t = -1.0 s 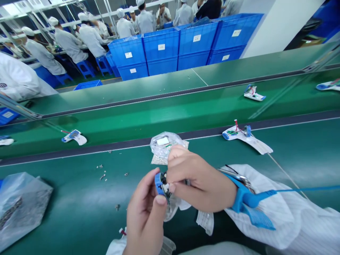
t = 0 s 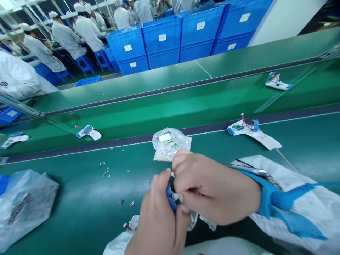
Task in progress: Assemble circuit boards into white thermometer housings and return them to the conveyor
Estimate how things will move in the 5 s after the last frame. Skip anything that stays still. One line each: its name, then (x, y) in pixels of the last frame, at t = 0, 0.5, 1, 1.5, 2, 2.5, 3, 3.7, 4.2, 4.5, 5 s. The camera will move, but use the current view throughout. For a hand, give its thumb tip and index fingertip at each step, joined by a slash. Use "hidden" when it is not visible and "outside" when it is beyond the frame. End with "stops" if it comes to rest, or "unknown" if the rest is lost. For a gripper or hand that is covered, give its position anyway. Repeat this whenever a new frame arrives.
white thermometer housing with circuit board: (183, 205) (185, 143) (239, 100) stops
white thermometer housing with circuit board: (254, 133) (254, 133) (251, 129) (227, 156) (222, 254) outside (206, 221) (184, 192) (185, 207) (190, 205) (194, 211)
left hand: (177, 196)/(167, 172) (186, 189)/(169, 157) unknown
right hand: (181, 190)/(204, 196) (189, 122)/(190, 129) (266, 138)/(269, 135) (234, 160)/(225, 151) (223, 203)/(205, 206) (233, 246)/(207, 235) (189, 182)/(189, 187) (178, 174)/(184, 184) (176, 175)/(176, 185) (181, 173)/(191, 190) (187, 185)/(209, 203)

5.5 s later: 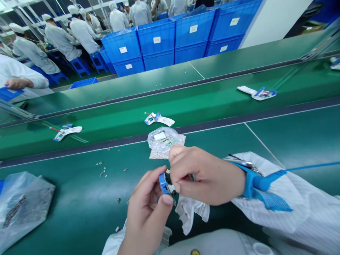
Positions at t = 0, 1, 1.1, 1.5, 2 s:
white thermometer housing with circuit board: (181, 200) (190, 194) (195, 185) (225, 92) (225, 92)
white thermometer housing with circuit board: (159, 120) (159, 120) (159, 120) (159, 120) (177, 124)
left hand: (170, 187)/(166, 168) (185, 196)/(176, 167) (184, 194)/(173, 164) (188, 211)/(188, 182) (158, 217)/(159, 204)
right hand: (178, 178)/(201, 186) (184, 178)/(199, 187) (188, 158)/(196, 166) (196, 111)/(198, 107) (188, 134)/(188, 130)

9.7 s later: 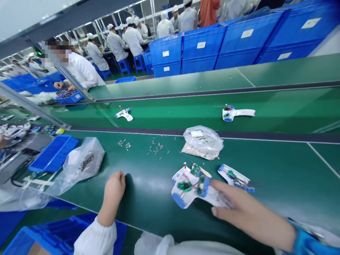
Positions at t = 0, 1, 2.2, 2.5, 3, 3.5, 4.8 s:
white thermometer housing with circuit board: hidden hidden (277, 161) (270, 161) (288, 144) outside (263, 188)
white thermometer housing with circuit board: (198, 191) (214, 195) stops
left hand: (127, 173)/(125, 172) (276, 208)/(243, 194) (271, 148)/(280, 153) (265, 170)/(254, 161) (272, 154)/(271, 151) (316, 179)/outside (249, 168)/(237, 159)
right hand: (214, 207)/(203, 189) (244, 200)/(244, 206) outside outside (336, 147)/(309, 150) outside/(337, 149) (257, 161)/(266, 168)

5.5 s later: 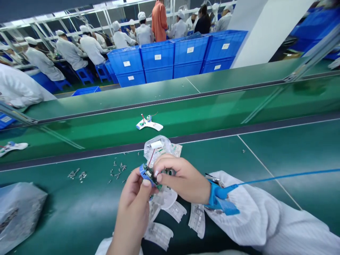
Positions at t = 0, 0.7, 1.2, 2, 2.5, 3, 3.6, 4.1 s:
white thermometer housing with circuit board: (162, 191) (179, 190) (181, 190) (173, 182) (170, 180) (214, 112) (234, 99) (234, 99)
white thermometer housing with circuit board: (149, 124) (149, 124) (149, 124) (149, 124) (149, 124) (149, 124) (182, 127) (201, 206)
left hand: (148, 175)/(148, 169) (170, 184)/(167, 164) (169, 185)/(169, 165) (166, 184)/(161, 163) (163, 185)/(160, 166) (181, 191)/(172, 163) (153, 157)/(156, 154) (172, 188)/(171, 160)
right hand: (155, 175)/(157, 179) (175, 171)/(187, 186) (176, 171)/(187, 187) (172, 170)/(181, 185) (177, 178)/(184, 195) (222, 104)/(221, 104) (191, 138)/(186, 132) (214, 210)/(188, 191)

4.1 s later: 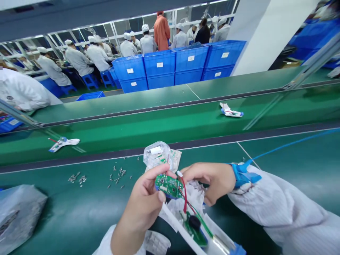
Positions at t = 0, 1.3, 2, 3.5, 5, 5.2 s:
white thermometer housing with circuit board: (198, 195) (198, 195) (198, 195) (198, 195) (194, 196) (191, 180)
white thermometer housing with circuit board: (191, 212) (176, 185) (185, 206) (184, 196) (225, 118) (225, 118)
left hand: (168, 194)/(168, 167) (164, 186)/(161, 166) (173, 198)/(175, 170) (184, 205)/(172, 181) (194, 213)/(188, 207) (195, 206)/(190, 206)
right hand: (209, 218)/(184, 198) (178, 179)/(184, 198) (187, 193)/(202, 209) (188, 193)/(210, 207) (201, 181)/(195, 180) (205, 166)/(196, 161)

